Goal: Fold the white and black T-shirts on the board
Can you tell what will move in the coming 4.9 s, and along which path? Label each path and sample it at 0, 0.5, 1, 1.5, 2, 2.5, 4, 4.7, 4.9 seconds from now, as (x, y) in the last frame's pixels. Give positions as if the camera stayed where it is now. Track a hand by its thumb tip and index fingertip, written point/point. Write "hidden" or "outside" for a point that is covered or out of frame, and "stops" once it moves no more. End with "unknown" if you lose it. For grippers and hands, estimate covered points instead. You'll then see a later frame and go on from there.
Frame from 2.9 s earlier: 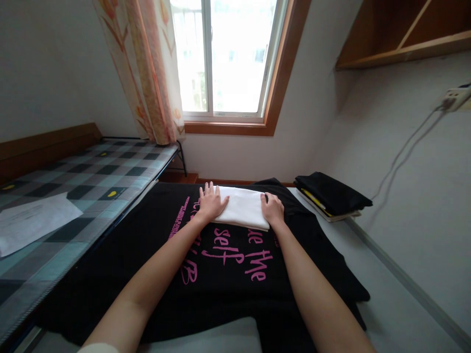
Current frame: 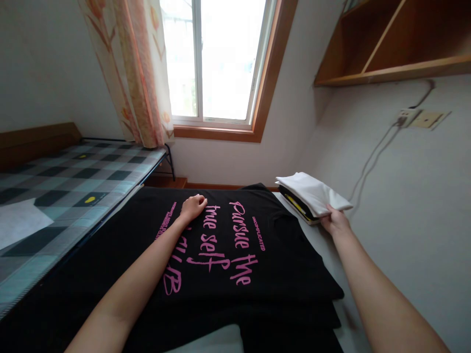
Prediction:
black T-shirt with pink lettering: (202, 261) (202, 261) (202, 261) (208, 261) (210, 255) (210, 239) (213, 221) (214, 225) (216, 226)
left hand: (206, 200)/(205, 204) (207, 200)/(205, 204) (208, 207)/(208, 203) (162, 236)/(157, 217) unknown
right hand: (323, 201)/(324, 198) (332, 208)/(343, 202) (264, 236)/(268, 222) (265, 237)/(265, 221) (264, 231)/(264, 217) (257, 211)/(259, 202) (259, 187)/(265, 179) (260, 202)/(262, 198) (267, 207)/(268, 205)

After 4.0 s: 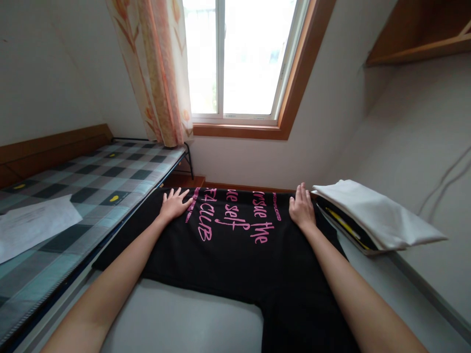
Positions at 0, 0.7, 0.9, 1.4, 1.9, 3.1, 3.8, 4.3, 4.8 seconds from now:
black T-shirt with pink lettering: (234, 242) (234, 243) (236, 242) (235, 249) (235, 249) (241, 218) (245, 221) (243, 221) (242, 217)
left hand: (194, 199)/(188, 190) (192, 206)/(185, 195) (190, 210)/(181, 199) (186, 220)/(177, 206) (187, 240)/(183, 221) (208, 200)/(201, 191) (172, 220)/(166, 209) (154, 223)/(145, 219) (137, 210)/(138, 207)
right hand: (291, 197)/(297, 186) (291, 216)/(293, 210) (301, 224)/(301, 220) (310, 237)/(304, 232) (310, 254)/(317, 237) (289, 202)/(299, 197) (301, 232)/(303, 223) (309, 240)/(310, 239) (348, 230)/(347, 227)

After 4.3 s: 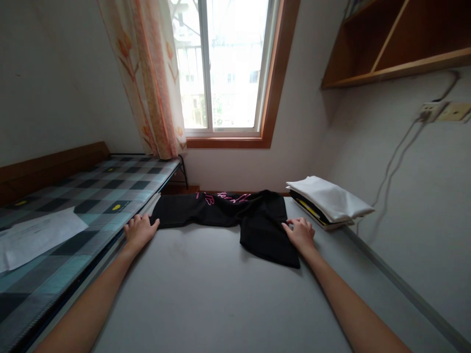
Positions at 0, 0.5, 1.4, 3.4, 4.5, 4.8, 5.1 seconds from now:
left hand: (158, 220)/(149, 219) (144, 209)/(144, 208) (150, 214)/(151, 211) unknown
right hand: (284, 223)/(286, 224) (307, 210)/(309, 210) (289, 221)/(286, 218) (288, 230)/(285, 231) (297, 225)/(292, 228) (290, 245)/(283, 247) (301, 235)/(292, 235)

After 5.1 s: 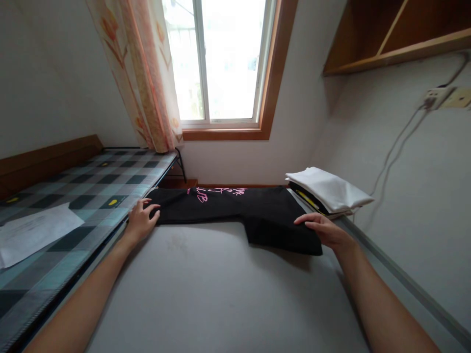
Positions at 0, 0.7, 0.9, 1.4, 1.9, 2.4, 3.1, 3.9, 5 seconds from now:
black T-shirt with pink lettering: (230, 207) (224, 208) (224, 209) (215, 206) (215, 205) (212, 205) stops
left hand: (157, 212)/(158, 208) (172, 220)/(173, 215) (176, 223)/(179, 220) (177, 221)/(178, 219) (194, 220)/(197, 213) (238, 210)/(236, 203) (242, 213)/(244, 202) (243, 213)/(246, 206) (238, 208)/(238, 204)
right hand: (302, 226)/(292, 226) (296, 231)/(279, 227) (298, 229)/(281, 225) (293, 204)/(288, 191) (276, 211)/(275, 207) (281, 207)/(283, 205) (279, 212)/(278, 207) (266, 200)/(266, 201) (285, 206)/(284, 201)

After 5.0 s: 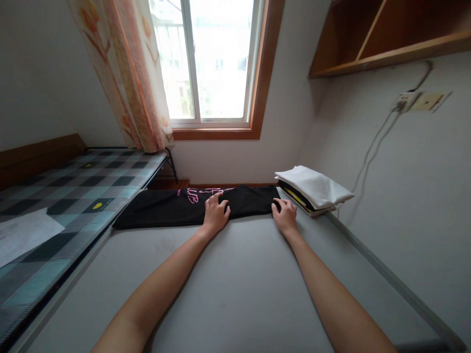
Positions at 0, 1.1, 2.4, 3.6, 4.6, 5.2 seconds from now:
left hand: (229, 207)/(229, 203) (231, 211)/(234, 211) (230, 211)/(228, 204) (226, 210)/(221, 200) (237, 215)/(236, 216) (237, 211)/(237, 212)
right hand: (274, 204)/(273, 199) (268, 211)/(264, 208) (276, 208)/(272, 203) (273, 209)/(270, 200) (276, 208)/(274, 198) (277, 206)/(276, 199)

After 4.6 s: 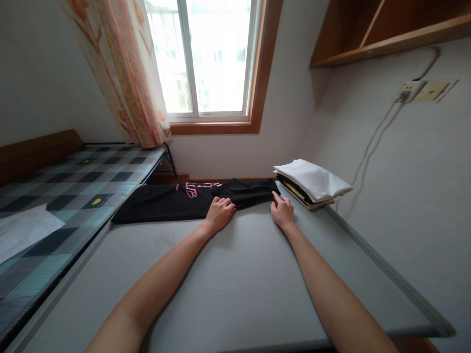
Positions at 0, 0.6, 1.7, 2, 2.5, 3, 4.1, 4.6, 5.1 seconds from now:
left hand: (235, 209)/(235, 210) (235, 205)/(236, 206) (238, 213)/(242, 206) (238, 214)/(243, 208) (238, 212)/(238, 212) (236, 208)/(235, 201) (226, 204)/(232, 196) (225, 202)/(228, 192) (229, 202)/(230, 197)
right hand: (274, 202)/(272, 192) (276, 200)/(274, 193) (276, 198)/(273, 192) (277, 198)/(274, 192) (276, 193)/(275, 193) (275, 198)/(273, 196) (253, 207)/(249, 198) (254, 203)/(254, 197) (266, 198)/(267, 195)

